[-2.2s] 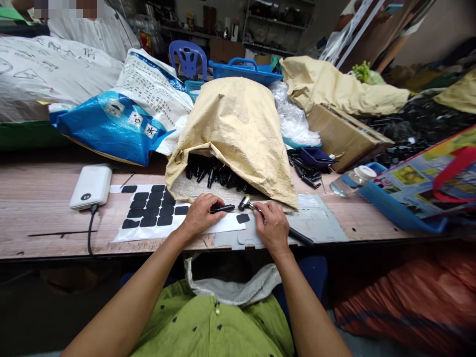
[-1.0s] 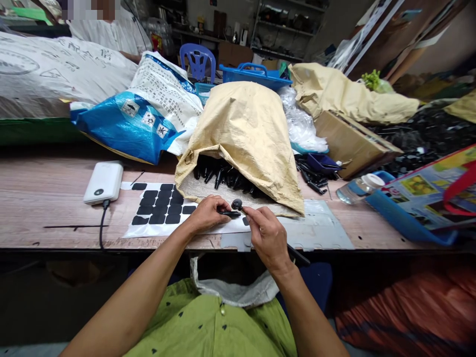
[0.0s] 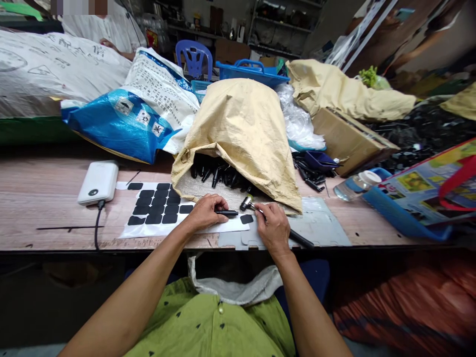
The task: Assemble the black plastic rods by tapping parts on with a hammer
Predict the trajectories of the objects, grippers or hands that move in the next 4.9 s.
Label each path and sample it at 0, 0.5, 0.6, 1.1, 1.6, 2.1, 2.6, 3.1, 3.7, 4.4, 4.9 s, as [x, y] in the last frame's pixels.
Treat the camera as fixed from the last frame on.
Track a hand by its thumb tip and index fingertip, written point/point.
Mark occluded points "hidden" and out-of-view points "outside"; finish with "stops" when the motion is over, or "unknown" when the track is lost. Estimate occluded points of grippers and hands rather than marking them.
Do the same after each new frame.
small hammer with black handle: [257, 209] [257, 210] [257, 210] [258, 210] [257, 209] [256, 210] [257, 210] [258, 209] [238, 214] [256, 206] [257, 210]
black plastic rod: [225, 212] [226, 213] [225, 213] [246, 265] hidden hidden hidden hidden hidden hidden hidden
left hand: [226, 218]/[227, 211] [226, 219]/[227, 211] [226, 218]/[227, 211] [243, 260]/[241, 262] [226, 282]/[225, 273] [219, 178]/[213, 175] [223, 214]/[222, 210] [225, 215]/[224, 210] stops
right hand: [258, 211]/[256, 205] [258, 211]/[256, 205] [258, 211]/[256, 205] [259, 211]/[256, 206] [258, 211]/[256, 206] [258, 211]/[256, 205] [258, 211]/[256, 206] [259, 210]/[256, 205] [242, 215]/[234, 206] [259, 208]/[254, 202] [259, 211]/[256, 206]

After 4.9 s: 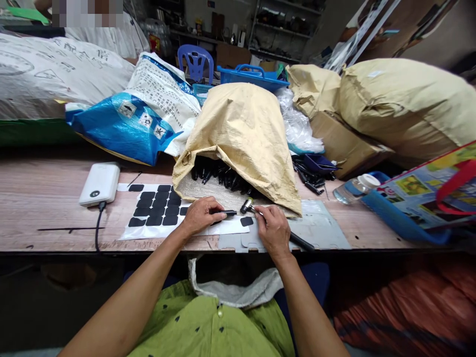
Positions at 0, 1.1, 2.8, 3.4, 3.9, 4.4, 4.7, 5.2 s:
left hand: [226, 214]/[224, 213] [230, 279]/[228, 278] [261, 192]/[272, 189] [235, 189]/[242, 186] [254, 197]/[249, 197] [227, 209]/[224, 206] [224, 214]/[224, 210] [225, 219]/[226, 213]
right hand: [259, 213]/[256, 208] [259, 213]/[256, 208] [257, 218]/[255, 212] [258, 217]/[256, 212] [258, 218]/[255, 213] [258, 219]/[256, 214] [258, 218]/[256, 214] [251, 216]/[245, 208]

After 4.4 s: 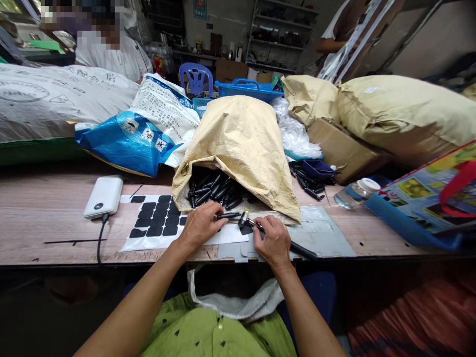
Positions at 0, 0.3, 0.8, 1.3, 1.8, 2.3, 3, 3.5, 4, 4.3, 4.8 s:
small hammer with black handle: [255, 225] [255, 224] [247, 222] [236, 225] [253, 218] [257, 221] stops
black plastic rod: [228, 215] [224, 220] [225, 223] [220, 222] [224, 222] [225, 224] [237, 253] hidden hidden hidden hidden
black plastic rod: hidden hidden hidden hidden hidden hidden hidden hidden [223, 189] [219, 194] [224, 224]
left hand: [226, 217]/[223, 214] [223, 223]/[224, 218] [224, 227]/[225, 221] [224, 227]/[225, 220] [223, 227]/[224, 221] [219, 230]/[223, 221] [234, 257]/[231, 254] [228, 295]/[227, 284] [222, 195]/[220, 193] [218, 199]/[214, 197] [224, 227]/[224, 223]
right hand: [258, 227]/[255, 222] [257, 226]/[255, 222] [249, 224]/[243, 216] [240, 227]/[232, 218] [254, 220]/[249, 212] [258, 223]/[256, 218] stops

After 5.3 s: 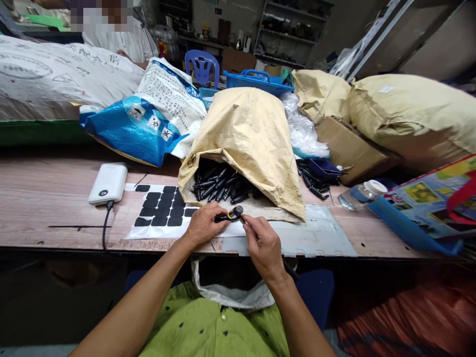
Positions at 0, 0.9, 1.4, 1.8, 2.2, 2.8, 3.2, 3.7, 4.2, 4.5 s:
small hammer with black handle: [246, 222] [259, 212] [262, 213] stops
black plastic rod: hidden hidden hidden hidden hidden [239, 198] [239, 198] [241, 199] [231, 218] [231, 218]
left hand: [228, 220]/[230, 215] [225, 221]/[228, 215] [221, 224]/[228, 215] [228, 222]/[228, 216] [233, 230]/[231, 226] [227, 279]/[224, 278] [245, 263]/[243, 262] [238, 203]/[236, 198] [230, 222]/[230, 217] [230, 221]/[228, 216]
right hand: [249, 224]/[242, 214] [260, 215]/[256, 206] [264, 215]/[261, 209] stops

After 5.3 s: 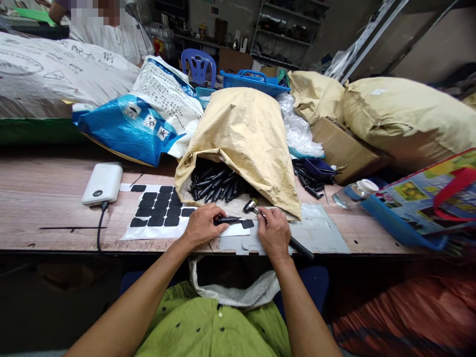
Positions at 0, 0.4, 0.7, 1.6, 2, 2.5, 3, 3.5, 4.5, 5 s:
black plastic rod: [228, 220] [229, 219] [228, 219] [228, 218] [228, 219] [241, 229] hidden hidden hidden hidden
left hand: [225, 224]/[225, 218] [225, 223]/[225, 217] [225, 223]/[226, 218] [226, 222]/[226, 218] [227, 222]/[225, 218] [238, 230]/[235, 235] [224, 277]/[223, 278] [239, 256]/[238, 258] [230, 222]/[227, 217] [227, 222]/[226, 216]

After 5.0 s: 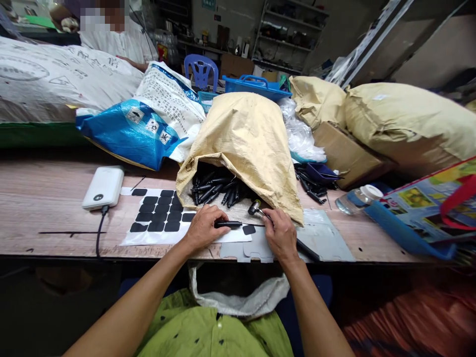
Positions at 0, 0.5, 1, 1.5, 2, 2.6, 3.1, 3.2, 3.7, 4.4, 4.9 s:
small hammer with black handle: [264, 215] [252, 226] [248, 227] [249, 229] [264, 218] stops
black plastic rod: [228, 224] [227, 224] [228, 224] [228, 225] [228, 225] [228, 226] [241, 254] [244, 282] hidden hidden hidden
black plastic rod: hidden hidden hidden hidden hidden hidden hidden hidden hidden [226, 200] [230, 223]
left hand: [228, 227]/[227, 221] [229, 227]/[227, 222] [230, 228]/[228, 223] [229, 228]/[227, 223] [227, 231]/[226, 224] [229, 231]/[228, 225] [241, 260]/[241, 254] [245, 287]/[243, 282] [227, 290]/[225, 286] [228, 204]/[224, 202] [227, 227]/[226, 224]
right hand: [266, 216]/[262, 211] [255, 230]/[248, 222] [251, 231]/[244, 219] [252, 233]/[245, 220] [267, 220]/[263, 213] stops

